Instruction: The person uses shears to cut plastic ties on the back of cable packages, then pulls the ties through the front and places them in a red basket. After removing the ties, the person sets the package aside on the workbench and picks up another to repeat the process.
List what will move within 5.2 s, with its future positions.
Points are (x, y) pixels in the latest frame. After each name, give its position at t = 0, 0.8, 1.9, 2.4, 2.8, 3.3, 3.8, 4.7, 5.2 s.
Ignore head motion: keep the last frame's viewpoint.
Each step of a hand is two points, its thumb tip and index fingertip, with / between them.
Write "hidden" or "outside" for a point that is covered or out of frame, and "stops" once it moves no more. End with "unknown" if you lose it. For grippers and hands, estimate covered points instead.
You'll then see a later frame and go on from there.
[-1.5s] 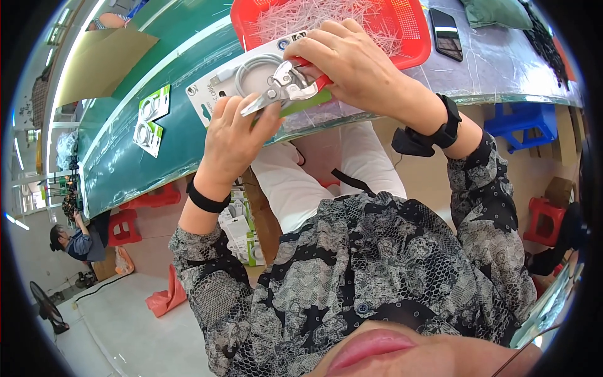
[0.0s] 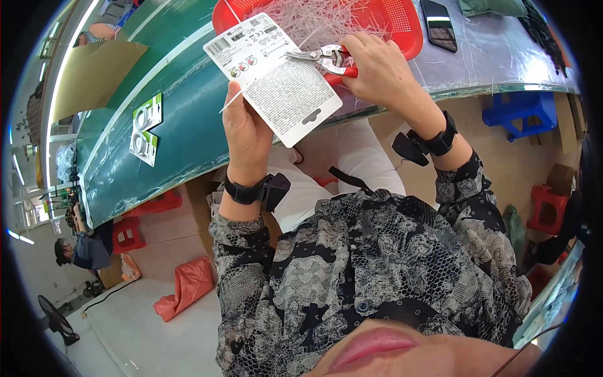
red-handled metal shears: (330, 59) (311, 66) (328, 48) (386, 34) (363, 106) (316, 116) (335, 149) (323, 91) (331, 66)
white and green cable package: (273, 79) (286, 77) (300, 83) (184, 199) (218, 221) hidden hidden hidden hidden
white and green cable package: (148, 113) (148, 113) (148, 113) (148, 113) (148, 113) (162, 99) (216, 110) (225, 97) (274, 81)
white and green cable package: (143, 146) (143, 146) (143, 146) (143, 146) (143, 146) (148, 133) (186, 114) stops
left hand: (226, 85)/(248, 63) (245, 75)/(264, 56) (260, 78)/(281, 64) (179, 214)/(180, 205) (213, 214)/(202, 211) (172, 108)/(157, 108) (206, 111)/(200, 104) (189, 116)/(203, 87) (235, 98)/(252, 65)
right hand: (348, 70)/(347, 48) (340, 68)/(333, 48) (344, 59)/(346, 43) (371, 60)/(370, 59) (373, 138)/(355, 125) (321, 152)/(304, 137) (342, 181)/(321, 160) (344, 106)/(337, 77) (350, 81)/(347, 54)

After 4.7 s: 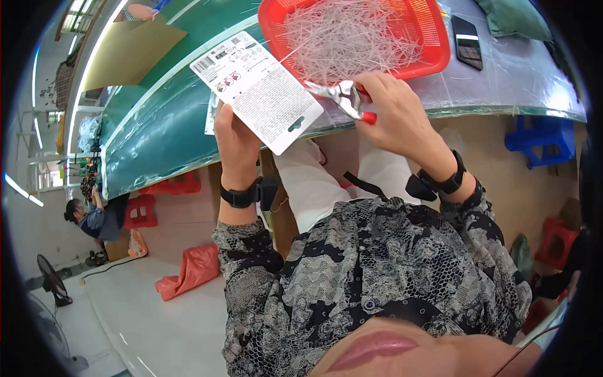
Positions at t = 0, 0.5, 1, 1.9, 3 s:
red-handled metal shears: (345, 96) (355, 74) (365, 49) (375, 67) (400, 51)
white and green cable package: (257, 91) (303, 82) (325, 73) (333, 59) (338, 58)
left hand: (224, 103)/(239, 80) (267, 92)/(285, 66) (296, 75)/(309, 56) (315, 62)/(323, 50) (317, 61)/(311, 37)
right hand: (363, 112)/(359, 85) (371, 89)/(370, 65) (384, 65)/(382, 42) (392, 79)/(387, 55) (385, 74)/(382, 58)

